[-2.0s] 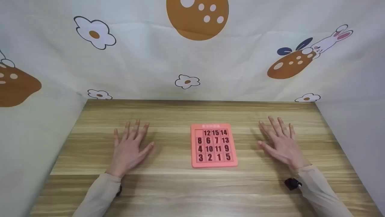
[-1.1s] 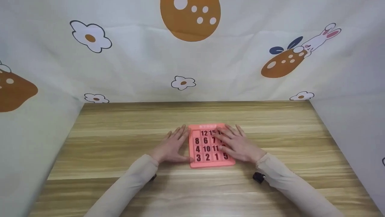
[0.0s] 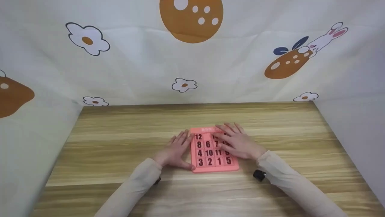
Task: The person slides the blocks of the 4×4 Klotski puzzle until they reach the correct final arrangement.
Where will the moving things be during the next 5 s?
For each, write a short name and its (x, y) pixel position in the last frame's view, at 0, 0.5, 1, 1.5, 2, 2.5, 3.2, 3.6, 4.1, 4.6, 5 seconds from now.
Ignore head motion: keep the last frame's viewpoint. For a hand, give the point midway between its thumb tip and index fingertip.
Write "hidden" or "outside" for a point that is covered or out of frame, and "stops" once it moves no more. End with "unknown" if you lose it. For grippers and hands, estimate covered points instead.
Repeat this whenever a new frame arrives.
pink number tile 15: (215, 136) (215, 136) (207, 137) stops
pink number tile 14: (223, 136) (223, 136) (223, 136) (223, 136) (220, 136) (215, 137) stops
pink number tile 13: (225, 143) (225, 143) (225, 143) (225, 143) (225, 143) (225, 143) (225, 143) (224, 134) stops
pink number tile 9: (227, 152) (227, 152) (227, 152) (227, 152) (227, 152) (227, 152) (227, 152) (227, 152) (227, 150) (227, 150) (226, 143)
right hand: (212, 141) (218, 143) (209, 145) (222, 144) (224, 146) (221, 147) (228, 155) (225, 146) (228, 159) (228, 162) (226, 153)

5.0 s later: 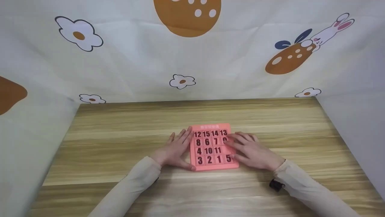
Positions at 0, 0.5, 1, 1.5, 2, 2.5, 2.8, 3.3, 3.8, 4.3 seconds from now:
pink number tile 5: (229, 159) (229, 159) (228, 156) (227, 149) stops
pink number tile 1: (219, 159) (219, 159) (219, 159) (219, 159) (219, 159) (228, 158) (228, 158) hidden hidden hidden
pink number tile 2: (209, 160) (209, 160) (209, 160) (209, 160) (209, 160) (209, 160) (209, 160) (209, 160) (219, 159) (219, 160)
right hand: (225, 151) (229, 162) (229, 168) (225, 165) (219, 174) (230, 172) (226, 171) (211, 172) (222, 171) (215, 172)

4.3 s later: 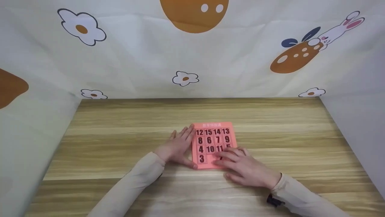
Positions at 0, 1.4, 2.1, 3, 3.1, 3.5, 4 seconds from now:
pink number tile 3: (202, 159) (211, 159) stops
pink number tile 4: (201, 149) (201, 149) (202, 159) stops
pink number tile 8: (200, 140) (200, 140) (200, 140) (201, 141) (201, 143) (201, 149) (201, 149)
right hand: (217, 171) (211, 166) (202, 171) (200, 153) (200, 157) (201, 162) (199, 151)

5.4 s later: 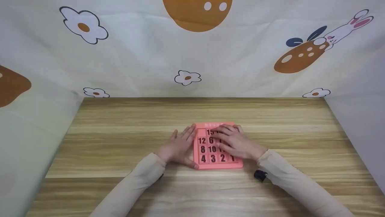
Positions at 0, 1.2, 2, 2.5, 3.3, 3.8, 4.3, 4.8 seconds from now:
pink number tile 15: (210, 133) (201, 132) stops
pink number tile 14: (219, 132) (219, 132) (211, 132) stops
pink number tile 13: (228, 131) (228, 131) (228, 132) (227, 132) (219, 132) stops
pink number tile 9: (229, 140) (229, 140) (229, 140) (229, 140) (229, 140) (229, 139) (228, 131) (228, 131)
right hand: (211, 142) (222, 139) (211, 140) (228, 136) (225, 143) (230, 152) (228, 143) (228, 143)

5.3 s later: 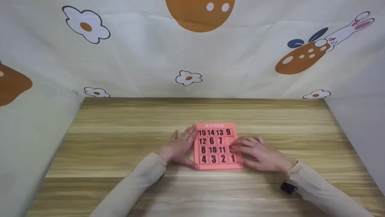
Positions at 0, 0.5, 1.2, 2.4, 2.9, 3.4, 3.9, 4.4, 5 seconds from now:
pink number tile 5: (232, 149) (229, 140) stops
pink number tile 1: (233, 159) (233, 159) (233, 159) (232, 150) stops
pink number tile 2: (223, 159) (223, 159) (223, 159) (223, 159) (226, 159) (232, 158) stops
pink number tile 3: (214, 159) (214, 159) (214, 159) (214, 159) (214, 159) (214, 159) (214, 159) (223, 159) (223, 159)
right hand: (233, 157) (230, 149) (232, 152) (230, 164) (228, 171) (230, 169) (216, 172) (228, 170) (206, 173)

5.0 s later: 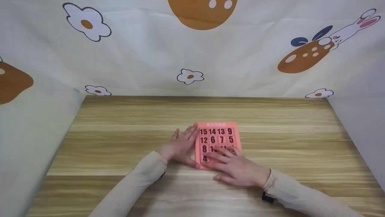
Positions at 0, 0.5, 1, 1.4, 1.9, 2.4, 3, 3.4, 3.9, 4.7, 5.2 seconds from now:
pink number tile 12: (204, 140) (204, 140) (204, 140) (204, 140) (204, 140) (204, 141) (204, 149) stops
pink number tile 15: (203, 132) (203, 132) (203, 132) (203, 132) (203, 132) (203, 132) (203, 132) (204, 132) (204, 140) stops
pink number tile 14: (212, 131) (212, 131) (212, 131) (212, 131) (212, 131) (212, 131) (212, 131) hidden hidden (208, 132) (203, 132)
pink number tile 4: (205, 159) (215, 158) stops
pink number tile 8: (205, 149) (205, 149) (205, 149) (205, 158) stops
right hand: (207, 172) (219, 172) (208, 163) (207, 169) (207, 162) (204, 152) (207, 153) (206, 139) (207, 146) (212, 142) (211, 142)

